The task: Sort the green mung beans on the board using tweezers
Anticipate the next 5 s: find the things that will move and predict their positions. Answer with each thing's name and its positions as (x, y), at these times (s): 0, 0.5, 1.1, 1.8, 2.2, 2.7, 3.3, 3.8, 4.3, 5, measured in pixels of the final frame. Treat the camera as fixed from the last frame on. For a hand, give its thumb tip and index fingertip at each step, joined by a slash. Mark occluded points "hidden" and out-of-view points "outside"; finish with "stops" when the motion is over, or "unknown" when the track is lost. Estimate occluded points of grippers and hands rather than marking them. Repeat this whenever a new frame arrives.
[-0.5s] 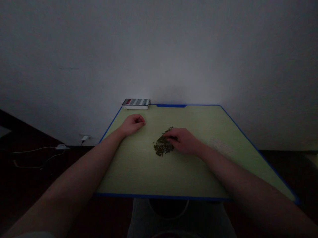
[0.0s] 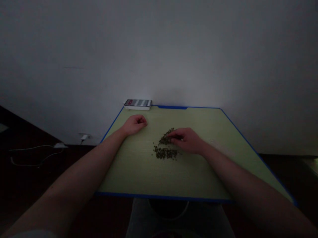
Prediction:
clear plastic protractor: (167, 141) (179, 138) (169, 147) (175, 150) (179, 153) (182, 154) (181, 153) (181, 153) (180, 154) (179, 155)
right hand: (172, 140)/(166, 138) (182, 135)/(179, 133) (173, 146)/(167, 142) (181, 152)/(179, 152) (189, 156)/(187, 155) (192, 154)/(191, 153) (190, 154)/(190, 152) (189, 154)/(189, 152) (189, 156)/(188, 154) (186, 156)/(185, 154)

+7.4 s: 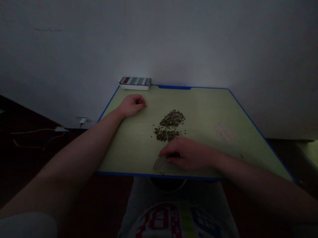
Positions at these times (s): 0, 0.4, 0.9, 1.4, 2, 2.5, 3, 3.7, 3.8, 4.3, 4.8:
clear plastic protractor: (162, 164) (168, 168) (154, 111) (149, 119) (142, 138) (150, 146) (161, 142) (174, 149) (172, 149) (170, 147) (174, 150)
left hand: (145, 106)/(144, 106) (146, 106)/(144, 106) (143, 101)/(142, 102) (136, 93)/(136, 95) stops
right hand: (169, 160)/(159, 159) (173, 163)/(164, 163) (163, 111)/(155, 104) (153, 116)/(146, 113) (145, 132)/(134, 132) (154, 139)/(143, 139) (169, 138)/(158, 137) (183, 146)/(170, 144) (181, 145)/(168, 144) (180, 143)/(167, 141) (183, 147)/(171, 146)

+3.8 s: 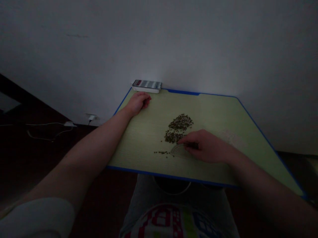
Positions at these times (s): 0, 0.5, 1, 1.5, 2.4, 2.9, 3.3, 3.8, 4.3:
clear plastic protractor: (180, 151) (179, 149) (183, 152) (177, 148) (163, 159) (174, 166) (181, 171) (160, 165) (170, 170)
right hand: (190, 148)/(177, 145) (188, 146)/(176, 143) (191, 150)/(179, 148) (186, 145)/(175, 142) (167, 152)/(156, 154) (181, 160)/(169, 160) (187, 166)/(176, 164) (167, 157)/(154, 157) (177, 163)/(163, 164)

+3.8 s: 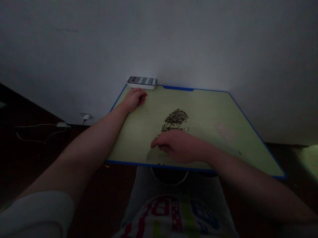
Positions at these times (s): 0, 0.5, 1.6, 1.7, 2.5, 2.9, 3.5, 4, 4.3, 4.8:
clear plastic protractor: (158, 155) (167, 160) (159, 144) (160, 142) (171, 144) (176, 146) (177, 142) (185, 138) (193, 136) (212, 129)
right hand: (164, 148)/(151, 148) (173, 154)/(160, 155) (159, 157)/(154, 149) (161, 155)/(156, 147) (172, 158)/(166, 149) (177, 158)/(171, 150) (175, 152)/(172, 145) (183, 148)/(181, 141) (191, 145)/(188, 139) (214, 134)/(211, 130)

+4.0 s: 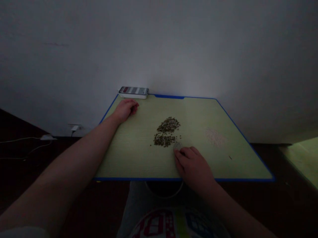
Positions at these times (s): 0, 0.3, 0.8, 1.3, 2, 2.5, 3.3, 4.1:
clear plastic protractor: (178, 147) (185, 145) (203, 136) (189, 140) (186, 129) (185, 139) (185, 137) (181, 138)
right hand: (176, 158)/(174, 151) (184, 154)/(181, 148) (206, 141)/(202, 137) (188, 150)/(184, 147) (194, 127)/(187, 125) (192, 137)/(186, 135) (191, 137)/(187, 135) (187, 138)/(183, 135)

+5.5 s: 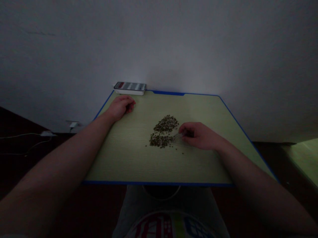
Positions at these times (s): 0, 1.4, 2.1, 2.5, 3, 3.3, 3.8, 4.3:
clear plastic protractor: (178, 138) (178, 142) (178, 141) (186, 136) (181, 144) (178, 150) stops
right hand: (185, 139)/(180, 135) (186, 142)/(182, 138) (184, 140)/(179, 137) (190, 136)/(187, 132) (183, 142)/(178, 139) (181, 148)/(178, 145) (179, 144)/(177, 141) (177, 145)/(174, 142)

